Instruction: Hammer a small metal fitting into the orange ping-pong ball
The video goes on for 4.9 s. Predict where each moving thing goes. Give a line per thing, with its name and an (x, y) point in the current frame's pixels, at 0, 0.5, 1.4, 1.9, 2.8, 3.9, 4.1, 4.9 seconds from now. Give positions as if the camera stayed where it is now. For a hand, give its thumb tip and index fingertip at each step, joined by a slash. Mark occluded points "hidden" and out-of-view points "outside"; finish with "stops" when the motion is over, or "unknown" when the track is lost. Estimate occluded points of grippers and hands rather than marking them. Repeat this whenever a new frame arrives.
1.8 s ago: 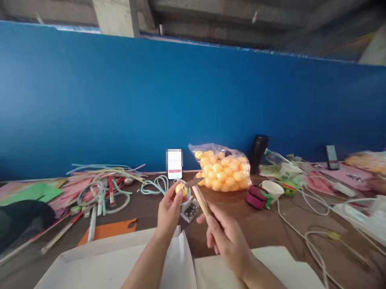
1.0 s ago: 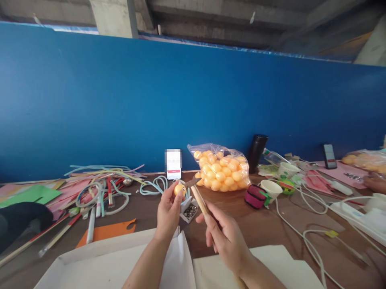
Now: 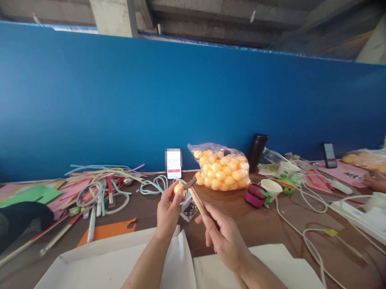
small wooden-handled hammer: (204, 213) (204, 213) (203, 215) (204, 216) (215, 210) (221, 228) (220, 228) (215, 205)
right hand: (205, 215)/(198, 200) (206, 213)/(199, 200) (205, 213)/(198, 200) (205, 213)/(198, 201) (216, 208)/(210, 194) (226, 230)/(220, 212) (226, 231)/(219, 214) (190, 205)/(187, 209)

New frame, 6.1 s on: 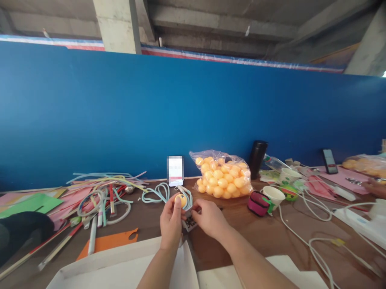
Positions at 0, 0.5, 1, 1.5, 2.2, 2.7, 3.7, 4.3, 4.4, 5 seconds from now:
orange ping-pong ball: (182, 201) (182, 201) (183, 201) (184, 202) (183, 201) (185, 201) (187, 202) (191, 203) (191, 204) (195, 205)
left hand: (180, 198)/(180, 194) (179, 198)/(179, 194) (181, 198)/(181, 195) (182, 199)/(182, 195) (181, 198)/(182, 194) (183, 198)/(183, 194) (185, 200)/(186, 194) (189, 202)/(189, 194) (189, 202)/(189, 194) (195, 206)/(195, 195)
right hand: (195, 212)/(193, 212) (194, 212)/(192, 211) (190, 220)/(188, 219) (189, 217)/(187, 218) (193, 209)/(192, 210) (199, 208)/(200, 207) (202, 209)/(203, 205) stops

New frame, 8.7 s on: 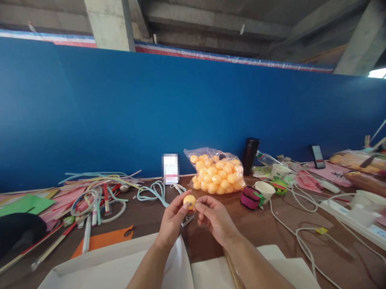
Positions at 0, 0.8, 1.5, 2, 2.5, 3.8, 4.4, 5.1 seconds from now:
orange ping-pong ball: (190, 202) (190, 202) (190, 202) (191, 204) (191, 203) (179, 196) stops
small wooden-handled hammer: (231, 264) (231, 264) (231, 264) (231, 264) (231, 264) (204, 215) stops
small metal fitting: (194, 204) (193, 204) (193, 205) (194, 206) (194, 205) (181, 196) stops
left hand: (187, 203)/(190, 191) (187, 203)/(190, 191) (187, 203)/(190, 191) (190, 203)/(192, 193) (190, 203)/(192, 192) (178, 196)/(179, 189) stops
right hand: (196, 203)/(197, 205) (196, 203)/(197, 206) (197, 203)/(198, 206) (197, 204)/(198, 207) (196, 202)/(199, 207) (206, 219)/(198, 223) (203, 221)/(197, 230) (204, 219)/(197, 221)

